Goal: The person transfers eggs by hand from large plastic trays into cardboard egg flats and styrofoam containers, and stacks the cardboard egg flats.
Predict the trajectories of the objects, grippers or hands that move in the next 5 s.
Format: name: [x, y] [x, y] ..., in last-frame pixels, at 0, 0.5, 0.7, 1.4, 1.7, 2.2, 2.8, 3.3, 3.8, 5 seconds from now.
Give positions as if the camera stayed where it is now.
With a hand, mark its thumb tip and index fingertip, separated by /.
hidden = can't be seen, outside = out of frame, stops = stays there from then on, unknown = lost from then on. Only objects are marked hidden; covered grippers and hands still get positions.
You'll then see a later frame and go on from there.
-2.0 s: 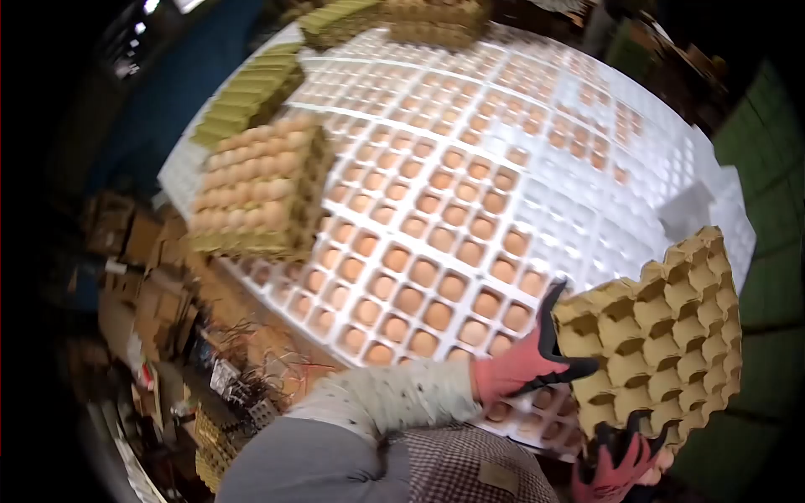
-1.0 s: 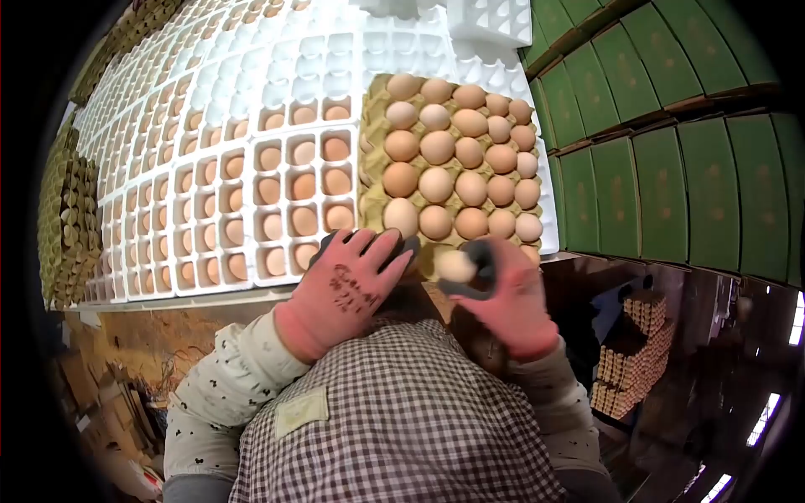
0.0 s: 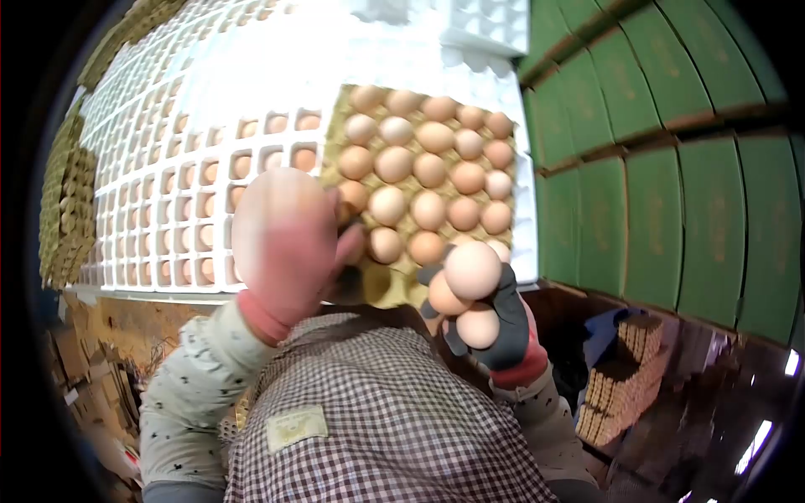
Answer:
handful of brown eggs: [468, 292] [234, 120] [246, 98] [281, 98] [281, 98] [281, 98] [281, 98] hidden hidden hidden
handful of brown eggs: [279, 207] [177, 102] [195, 104] [181, 102] [181, 102] [181, 102] [181, 102] hidden hidden hidden
handful of brown eggs: hidden hidden hidden hidden [499, 258] [492, 266] [440, 226] [273, 74] [285, 73] [285, 73]
handful of brown eggs: hidden hidden hidden hidden [355, 207] [417, 214] [297, 212] [235, 97] [228, 96] hidden
left hand: [344, 255]/[350, 231] [197, 119]/[196, 98] [204, 109]/[204, 90] [254, 171]/[265, 124] [332, 209]/[342, 167] [408, 250]/[438, 220] [258, 187]/[287, 172] [210, 89]/[212, 73] [207, 67]/[202, 45] [394, 172]/[414, 136]
right hand: [463, 299]/[451, 263] [234, 115]/[246, 95] [255, 110]/[261, 81] [369, 243]/[370, 201] [482, 277]/[499, 235] [482, 284]/[501, 240] [426, 240]/[438, 193] [266, 76]/[275, 53] [346, 11]/outside [493, 239]/[509, 197]

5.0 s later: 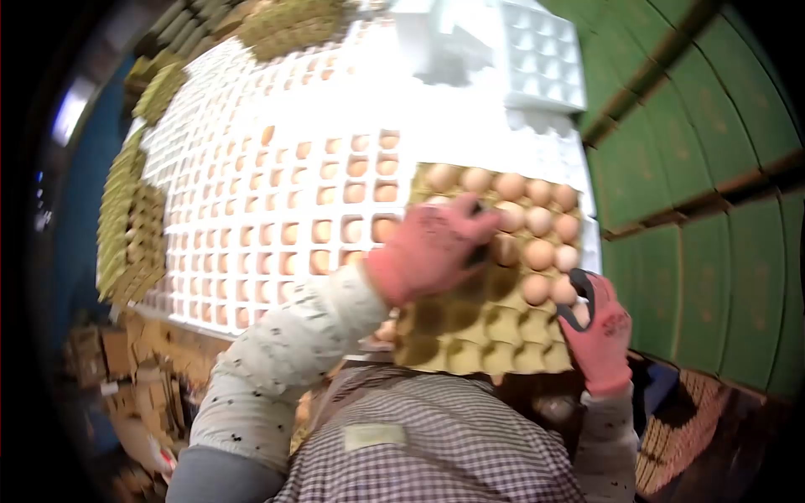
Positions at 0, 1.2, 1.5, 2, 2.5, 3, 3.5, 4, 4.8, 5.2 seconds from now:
handful of brown eggs: [574, 299] [363, 120] [364, 121] [364, 121] [364, 121] [364, 121] hidden hidden hidden hidden
handful of brown eggs: hidden hidden hidden [537, 248] [588, 258] [578, 227] [379, 145] [283, 92] hidden hidden
handful of brown eggs: hidden hidden hidden [438, 208] [490, 206] [438, 173] [227, 119] [259, 93] hidden hidden
handful of brown eggs: hidden hidden hidden hidden [552, 194] [552, 194] hidden hidden [538, 184] [599, 213]
handful of brown eggs: hidden hidden hidden hidden hidden hidden hidden hidden [431, 168] [480, 179]
left hand: [473, 258]/[490, 225] [289, 104]/[286, 91] [294, 111]/[295, 96] [426, 233]/[442, 187] [486, 227]/[499, 188] [419, 186]/[427, 154] [232, 127]/[228, 120] [266, 93]/[265, 82] [418, 200]/[435, 146] [467, 193]/[481, 154]
right hand: [560, 315]/[575, 277] [360, 112]/[366, 95] [392, 72]/[402, 57] [546, 270]/[544, 245] [584, 274]/[600, 236] [578, 242]/[590, 203] [373, 147]/[386, 130] [288, 97]/[294, 79] [529, 234]/[534, 194] [582, 220]/[590, 187]

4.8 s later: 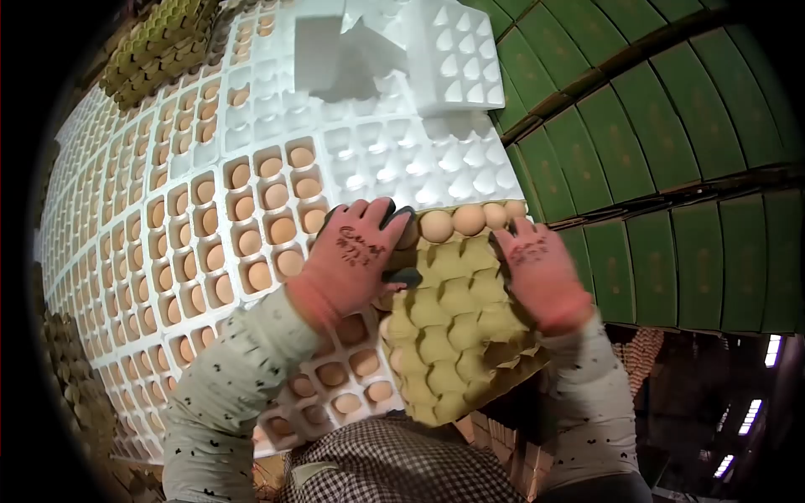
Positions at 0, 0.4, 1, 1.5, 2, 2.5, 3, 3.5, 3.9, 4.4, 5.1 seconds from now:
olive cardboard egg flat: [458, 308] [458, 308] [458, 308] [458, 308] [458, 308] [471, 299] [504, 220] [103, 224] stops
olive cardboard egg flat: hidden hidden hidden hidden hidden hidden [445, 303] [445, 303] [452, 302] [227, 359] [229, 349]
handful of brown eggs: [506, 216] [563, 231] [512, 204] [250, 116] [237, 121] hidden hidden hidden hidden hidden hidden
handful of brown eggs: [400, 231] [448, 226] [405, 164] [185, 142] hidden hidden hidden hidden hidden hidden hidden
handful of brown eggs: hidden hidden hidden hidden hidden hidden hidden hidden hidden [212, 437] [181, 453]
left hand: [390, 268]/[402, 205] [437, 244]/[445, 198] [403, 182]/[382, 145] [197, 152]/[188, 132] [213, 159]/[201, 130] [303, 144]/[279, 109] [250, 275]/[233, 237] [355, 411]/[339, 367] [400, 396]/[380, 365] [184, 438]/[161, 410] [195, 460]/[177, 440]
right hand: [503, 266]/[500, 226] [544, 237]/[545, 203] [517, 221]/[518, 185] [282, 124]/[285, 100] [436, 153]/[443, 128] [555, 315]/[560, 301] [515, 322]/[501, 296] [504, 306]/[529, 264] [534, 307]/[534, 293] [302, 394]/[310, 356] [298, 429]/[274, 400]

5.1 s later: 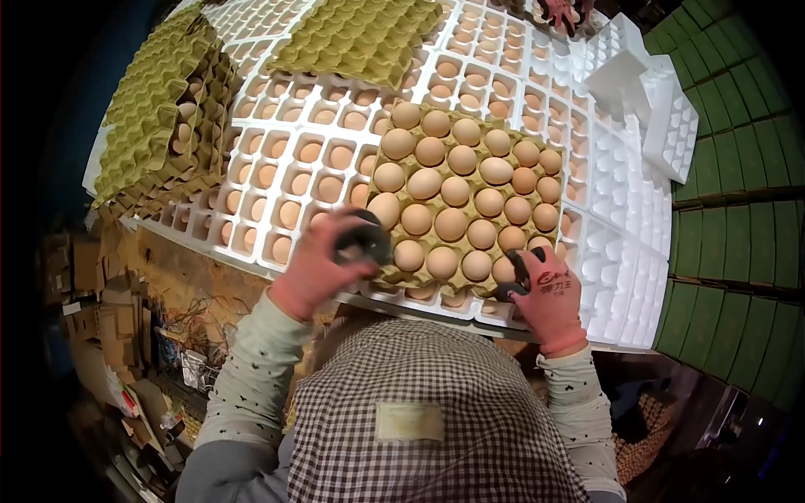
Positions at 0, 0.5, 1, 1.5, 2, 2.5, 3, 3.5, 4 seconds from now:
handful of brown eggs: [508, 268] [518, 281] [641, 336] [634, 332] stops
handful of brown eggs: [358, 245] [447, 261] [637, 336] [619, 324] hidden hidden hidden hidden hidden
handful of brown eggs: hidden hidden hidden hidden [568, 251] [504, 236] [515, 254] [582, 229] [644, 309]
handful of brown eggs: hidden hidden hidden hidden [381, 208] [413, 208] [424, 211] [498, 292] [617, 301]
left hand: [370, 263]/[373, 229] [428, 271]/[447, 246] [615, 357]/[630, 327] [592, 338]/[610, 310] [379, 235]/[387, 176] [414, 228]/[431, 189] [425, 222]/[423, 184] [527, 317]/[527, 273] [610, 316]/[622, 294]
right hand: [507, 296]/[518, 256] [531, 298]/[529, 265] [638, 350]/[650, 331] [643, 328]/[656, 309] [567, 262]/[573, 224] [493, 260]/[505, 221] [521, 283]/[537, 236] [582, 250]/[593, 226] [646, 322]/[661, 302]

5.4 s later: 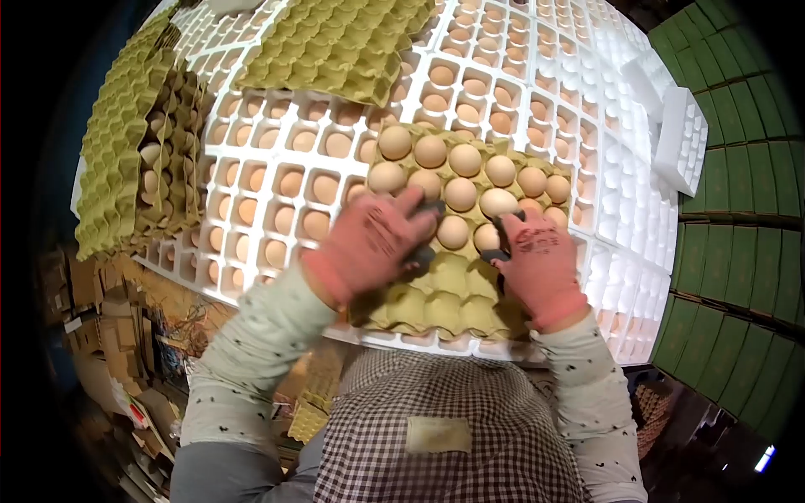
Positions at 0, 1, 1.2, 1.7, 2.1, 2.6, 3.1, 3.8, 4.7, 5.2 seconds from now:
handful of brown eggs: [415, 226] [524, 319] [585, 380] [631, 300] [626, 298] hidden hidden hidden hidden hidden
handful of brown eggs: [501, 235] [513, 257] [516, 261] [648, 307] [644, 307] hidden hidden hidden [652, 304] hidden
handful of brown eggs: hidden hidden hidden [531, 213] [531, 213] [531, 213] [553, 217] [504, 199] [659, 283] [658, 282]
handful of brown eggs: hidden hidden hidden [440, 188] [440, 188] [440, 188] [413, 159] [380, 123] [643, 273] [655, 270]
left hand: [406, 257]/[423, 210] [532, 313]/[533, 273] [592, 379]/[597, 331] [616, 318]/[627, 295] [607, 317]/[624, 289] [459, 290]/[477, 244] [441, 188]/[445, 143] [381, 164]/[394, 115] [630, 283]/[640, 260] [611, 291]/[628, 255]
right hand: [492, 261]/[507, 228] [491, 270]/[489, 244] [514, 276]/[523, 239] [652, 317]/[665, 297] [642, 315]/[654, 302] [619, 306]/[629, 293] [563, 241]/[579, 201] [502, 231]/[514, 185] [661, 291]/[675, 275] [630, 303]/[639, 285]

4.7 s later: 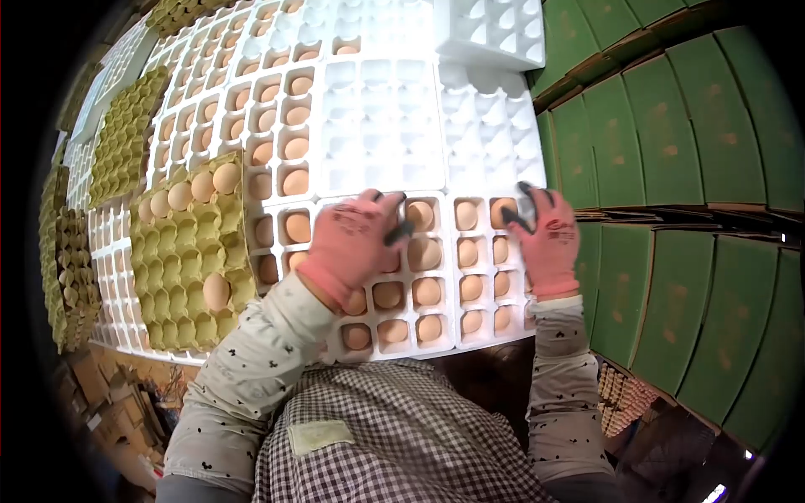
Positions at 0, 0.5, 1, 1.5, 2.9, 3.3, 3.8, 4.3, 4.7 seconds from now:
empty olive cardboard egg flat: [53, 270] [53, 270] [53, 270] [53, 270] [53, 270] [53, 270] [53, 270] [50, 252] [77, 164]
olive cardboard egg flat: [189, 254] [189, 254] [189, 254] [189, 254] [189, 254] [187, 236] hidden hidden hidden
pale brown egg: [216, 292] [216, 292] [216, 292] [216, 292] hidden [124, 341] [70, 378] hidden hidden
handful of brown eggs: [410, 215] [321, 218] hidden hidden hidden hidden hidden hidden hidden
handful of brown eggs: [214, 182] [214, 182] [213, 183] [190, 184] hidden hidden hidden hidden hidden
left hand: [391, 237]/[398, 196] [256, 279]/[250, 223] [144, 236]/[135, 201] [148, 224]/[138, 190] [223, 318]/[212, 276] [129, 365]/[110, 319] unknown
right hand: [510, 225]/[529, 190] [447, 259]/[456, 228] [232, 212]/[213, 173] [187, 209]/[185, 169] [290, 275]/[297, 231] [260, 310]/[275, 260] [70, 288]/[80, 265] unknown

